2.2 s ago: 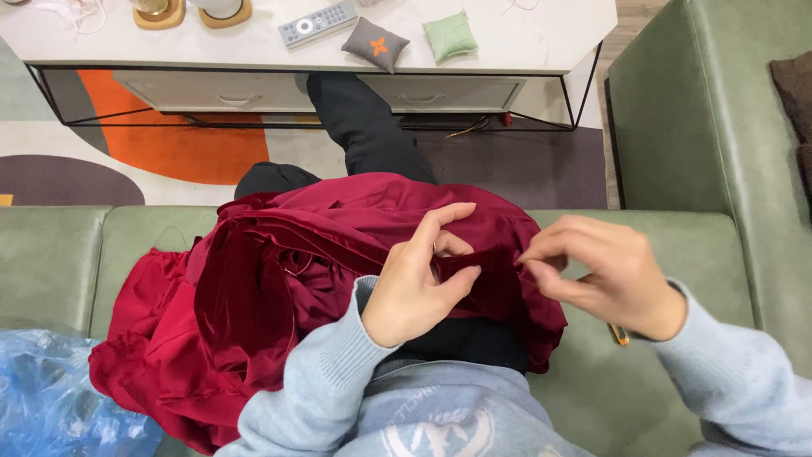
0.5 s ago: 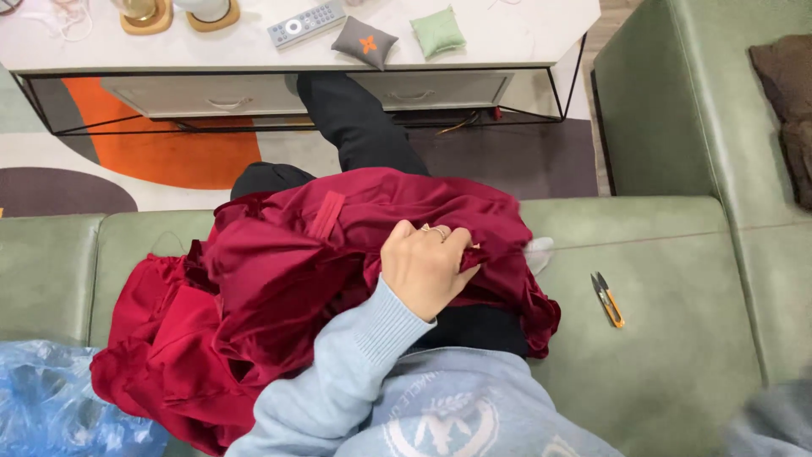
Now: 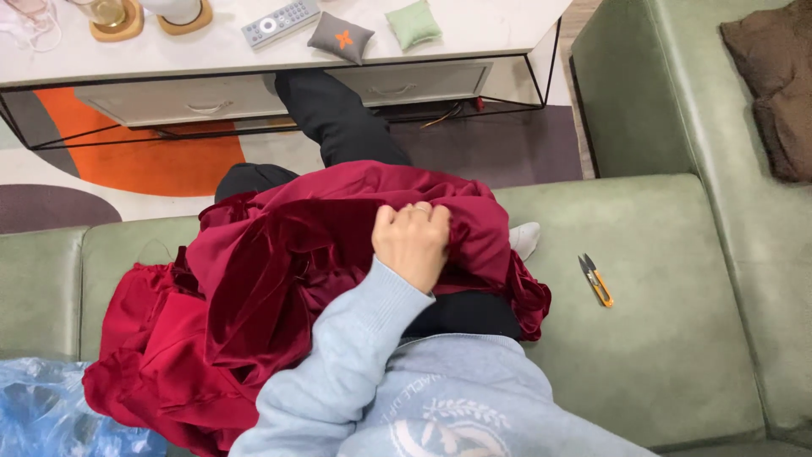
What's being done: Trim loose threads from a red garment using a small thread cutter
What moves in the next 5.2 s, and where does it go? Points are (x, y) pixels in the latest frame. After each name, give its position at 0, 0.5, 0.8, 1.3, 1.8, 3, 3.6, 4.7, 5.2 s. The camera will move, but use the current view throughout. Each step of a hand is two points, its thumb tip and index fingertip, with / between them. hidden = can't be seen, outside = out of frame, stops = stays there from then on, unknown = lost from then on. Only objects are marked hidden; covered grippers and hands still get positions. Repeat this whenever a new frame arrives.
red velvet garment: (304, 286) (372, 262) (408, 258) (373, 270) (282, 286) (258, 291) (242, 270) (257, 287) (184, 319)
left hand: (436, 223)/(438, 226) (395, 206)/(393, 164) (417, 215)/(419, 200) (523, 304)/(521, 282) (206, 261)/(209, 244) (230, 293)/(234, 310) (289, 311)/(286, 319) (463, 280)/(420, 286) (291, 224)/(284, 276)

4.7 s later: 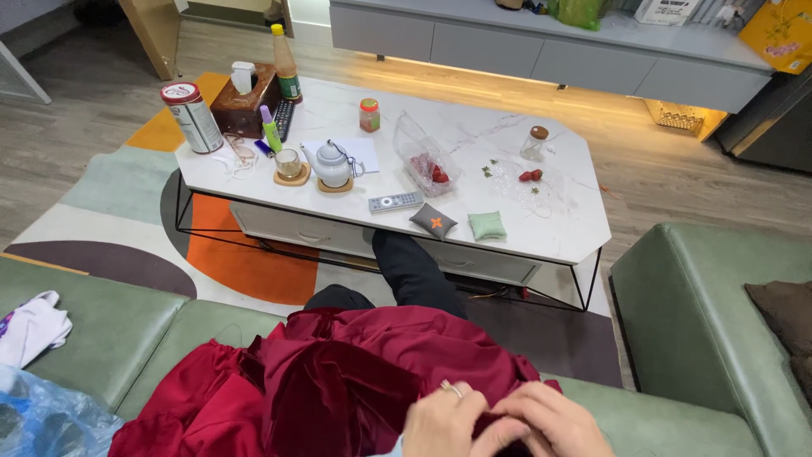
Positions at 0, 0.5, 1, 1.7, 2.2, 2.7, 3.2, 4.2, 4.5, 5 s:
red velvet garment: (349, 374) (316, 373) (366, 377) (324, 372) (368, 385) (382, 388) (333, 375) (417, 375) (420, 382) (416, 388)
left hand: (520, 419)/(478, 418) (424, 323)/(409, 357) (255, 317)/(239, 362) (424, 349)/(401, 377) (355, 334)/(334, 381) (385, 328)/(363, 309) (466, 349)/(423, 383) (360, 258)/(346, 283) (337, 262)/(321, 289) (318, 271)/(297, 301)
right hand: (509, 420)/(495, 412) (537, 415)/(524, 425) (639, 453)/outside (485, 390)/(470, 349) (453, 421)/(440, 427) (525, 430)/(521, 441) (529, 407)/(532, 433) (566, 389)/(535, 394) (580, 399)/(556, 410) (589, 405)/(578, 418)

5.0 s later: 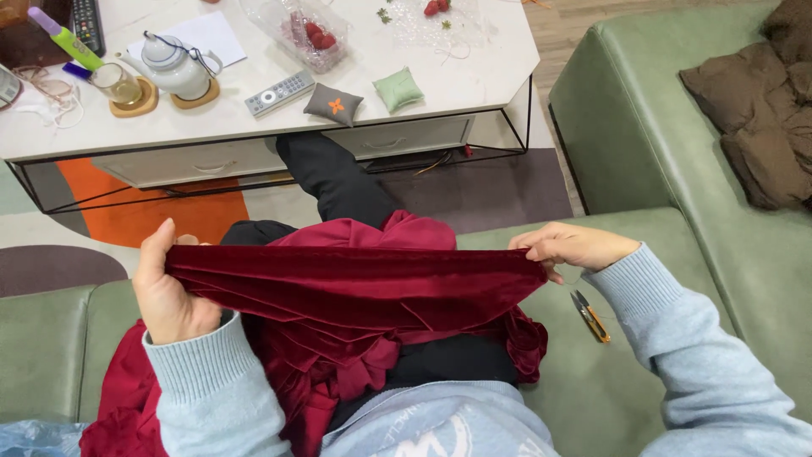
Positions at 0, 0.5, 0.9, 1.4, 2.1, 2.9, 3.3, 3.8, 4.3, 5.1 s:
red velvet garment: (343, 311) (324, 318) (321, 330) (291, 336) (317, 323) (320, 323) (308, 318) (328, 311) (347, 305) (323, 314)
orange and black thread cutter: (591, 317) (591, 317) (591, 317) (591, 317) (591, 317) (591, 317) (591, 317) (591, 317) (585, 311) (609, 305)
left hand: (174, 225)/(163, 270) (230, 243)/(235, 271) (315, 269)/(286, 320) (253, 264)/(234, 332) (177, 263)/(168, 317) (189, 264)/(187, 304) (470, 299)/(453, 243) (444, 296)/(455, 288) (422, 318)/(426, 299) (430, 325)/(425, 300)
right hand: (527, 259)/(519, 275) (512, 238)/(498, 241) (350, 321)/(312, 277) (353, 306)/(330, 292) (495, 266)/(485, 265) (511, 267)/(496, 263) (489, 296)/(472, 264) (619, 283)/(629, 274) (578, 309)/(587, 304) (575, 291)/(593, 302)

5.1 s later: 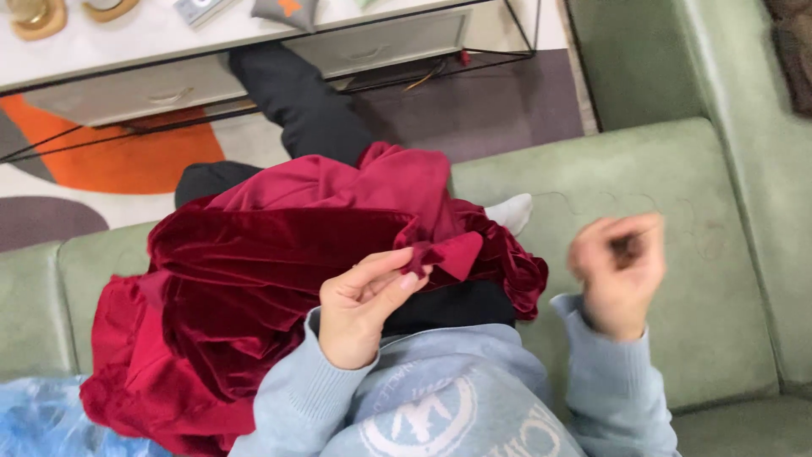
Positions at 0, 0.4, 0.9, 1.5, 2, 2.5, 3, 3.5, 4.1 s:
red velvet garment: (285, 279) (257, 284) (253, 284) (249, 286) (247, 288) (246, 288) (244, 288) (246, 289) (238, 292)
orange and black thread cutter: (624, 249) (501, 315) (490, 315) (489, 333) (494, 340) (505, 339) (512, 337) (492, 298) (501, 310)
left hand: (414, 282)/(407, 254) (416, 291)/(410, 260) (416, 292)/(411, 264) (416, 302)/(414, 263) (415, 305)/(414, 268) (412, 305)/(410, 266) (415, 305)/(414, 278) (416, 308)/(403, 266) (415, 320)/(410, 323)
right hand: (584, 234)/(605, 246) (445, 294)/(444, 274) (448, 286)/(441, 289) (442, 306)/(443, 308) (443, 314)/(441, 314) (447, 323)/(445, 320) (445, 319)/(446, 294) (434, 295)/(439, 295) (436, 295)/(443, 303)

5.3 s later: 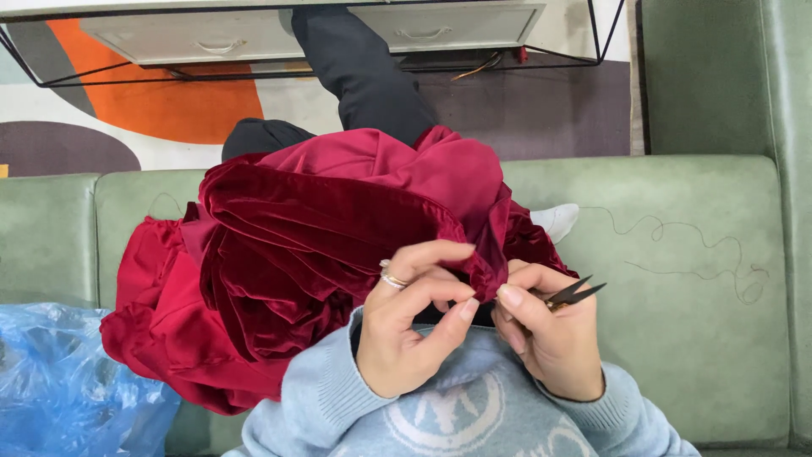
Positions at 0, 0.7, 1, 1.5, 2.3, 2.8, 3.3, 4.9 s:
red velvet garment: (304, 254) (304, 252) (306, 255) (307, 253) (304, 257) (303, 258) (302, 259) (297, 279)
orange and black thread cutter: (566, 297) (560, 355) (555, 355) (571, 336) (595, 324) (584, 316) (569, 322) (728, 304)
left hand: (470, 302)/(471, 299) (472, 307)/(476, 296) (470, 307)/(480, 297) (474, 298)/(482, 285) (506, 306)/(506, 288) (497, 289)/(497, 290) (492, 295)/(499, 289) (485, 322)/(466, 323)
right hand: (503, 290)/(501, 306) (499, 301)/(503, 299) (503, 299)/(504, 298) (513, 301)/(512, 303) (535, 294)/(539, 299) (532, 296)/(536, 300) (503, 324)/(513, 261) (736, 245)/(721, 246)

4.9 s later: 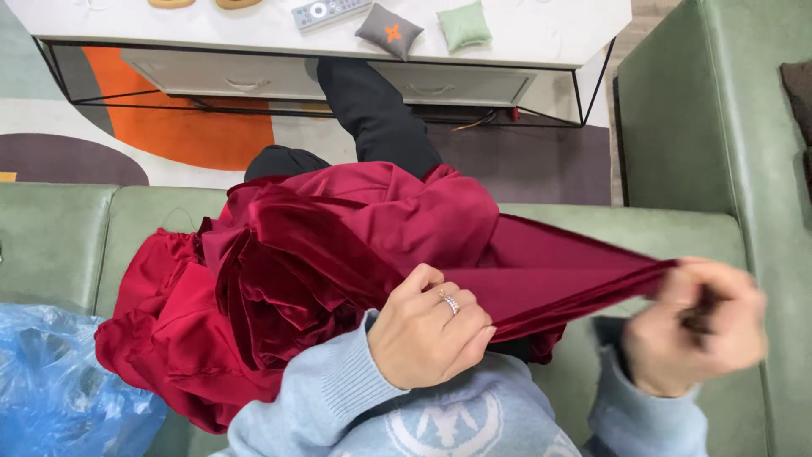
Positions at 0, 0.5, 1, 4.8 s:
red velvet garment: (324, 279) (348, 259) (335, 288) (322, 291)
orange and black thread cutter: (697, 319) (732, 294) (763, 272) hidden
left hand: (492, 321)/(474, 324) (389, 323)/(374, 331) (229, 253)/(231, 229) (312, 242)/(309, 258)

